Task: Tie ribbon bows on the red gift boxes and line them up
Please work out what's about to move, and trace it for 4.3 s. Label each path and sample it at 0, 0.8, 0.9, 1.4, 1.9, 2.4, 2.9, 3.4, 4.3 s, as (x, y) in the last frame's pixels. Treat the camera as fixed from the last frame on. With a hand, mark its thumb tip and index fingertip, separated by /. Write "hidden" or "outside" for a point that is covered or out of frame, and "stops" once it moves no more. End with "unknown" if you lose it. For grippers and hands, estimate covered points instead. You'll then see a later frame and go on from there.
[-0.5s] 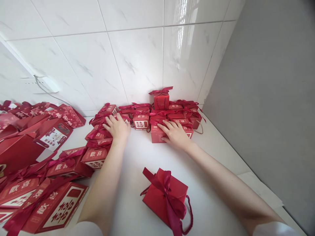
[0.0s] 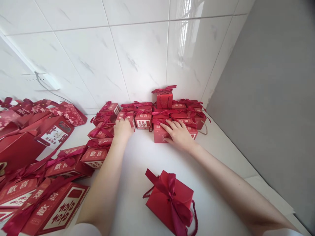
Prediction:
red gift box with white label: (102, 132) (110, 133) (111, 133) (141, 135) (143, 130) (143, 130) (146, 131) (147, 130) (143, 134)
red gift box with white label: (96, 155) (108, 154) (109, 154) (136, 161) (138, 159) (124, 136) (119, 131) (123, 133) (123, 137)
red gift box with white label: (189, 132) (189, 132) (189, 132) (189, 132) (189, 132) (189, 132) (185, 132) (187, 131) (183, 136)
left hand: (133, 127)/(128, 119) (115, 132)/(99, 128) (116, 134)/(98, 128) (149, 130)/(130, 122) (141, 160)/(133, 138) (131, 129)/(115, 124) (145, 128)/(139, 116) (157, 137)/(154, 121) (78, 166)/(65, 156)
right hand: (166, 137)/(162, 124) (167, 137)/(162, 124) (167, 138)/(162, 124) (166, 138)/(162, 125) (167, 138)/(162, 124) (167, 138)/(162, 124) (175, 137)/(171, 119) (170, 137)/(171, 122) (179, 125)/(176, 118)

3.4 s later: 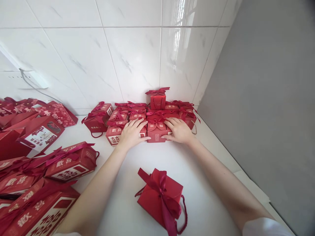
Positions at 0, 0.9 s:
left hand: (149, 137)/(147, 121) (66, 167)/(52, 157)
right hand: (162, 136)/(164, 122) (170, 124)/(168, 118)

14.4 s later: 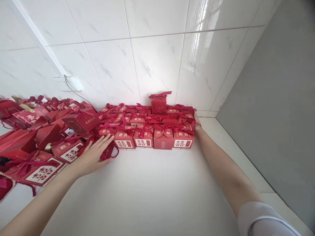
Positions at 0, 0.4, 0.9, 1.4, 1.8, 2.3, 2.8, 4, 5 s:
plain red gift box with ribbon bow and cord handle: (107, 148) (107, 148) (106, 149) (103, 148) (103, 148) (98, 148) (118, 167) (154, 160) (158, 162)
red gift box with white label: (183, 139) (183, 139) (183, 140) (173, 143) stops
red gift box with round emblem and bow: (158, 104) (151, 103) (151, 104) (151, 104) (145, 104) stops
left hand: (111, 157)/(113, 137) (112, 154)/(114, 136) (111, 154)/(113, 135) (107, 151)/(109, 134) (108, 151)/(110, 134) (102, 148)/(81, 137) (117, 178)/(112, 145) (146, 152)/(143, 152) (152, 154)/(147, 156)
right hand: (196, 111)/(185, 113) (189, 111)/(182, 116) (192, 118)/(180, 120) (196, 115)/(182, 113) (185, 113)/(175, 118) (195, 109)/(194, 108) (182, 134)/(176, 129) unknown

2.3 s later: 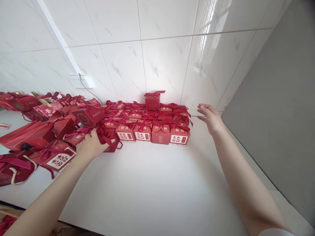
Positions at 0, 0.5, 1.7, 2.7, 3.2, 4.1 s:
plain red gift box with ribbon bow and cord handle: (108, 140) (127, 156) (160, 152) (164, 153) (165, 158) (165, 159)
left hand: (111, 139)/(93, 129) (126, 164)/(122, 137) (152, 144)/(150, 144) (158, 146)/(153, 148) (167, 152)/(151, 150) (163, 150)/(160, 140)
right hand: (200, 107)/(199, 106) (187, 127)/(182, 123) unknown

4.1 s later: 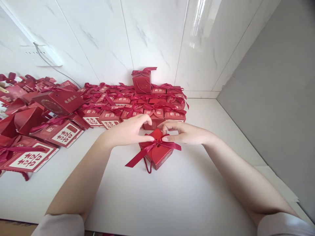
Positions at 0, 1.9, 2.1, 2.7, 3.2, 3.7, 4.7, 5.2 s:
plain red gift box with ribbon bow and cord handle: (157, 149) (159, 153) (158, 156) (158, 156) (157, 156) (158, 157) (156, 154) (157, 154)
left hand: (154, 139)/(151, 128) (145, 166)/(138, 171) (140, 163)/(131, 164) (153, 153)/(148, 152) (152, 145)/(145, 153) (160, 152)/(157, 152) (154, 147)/(153, 145) (149, 145)/(144, 152)
right hand: (163, 140)/(167, 139) (166, 145)/(175, 151) (167, 148)/(170, 153) (166, 151)/(166, 155) (164, 149)/(165, 153) (160, 145)/(165, 150) (163, 133)/(161, 136) (172, 152)/(181, 153)

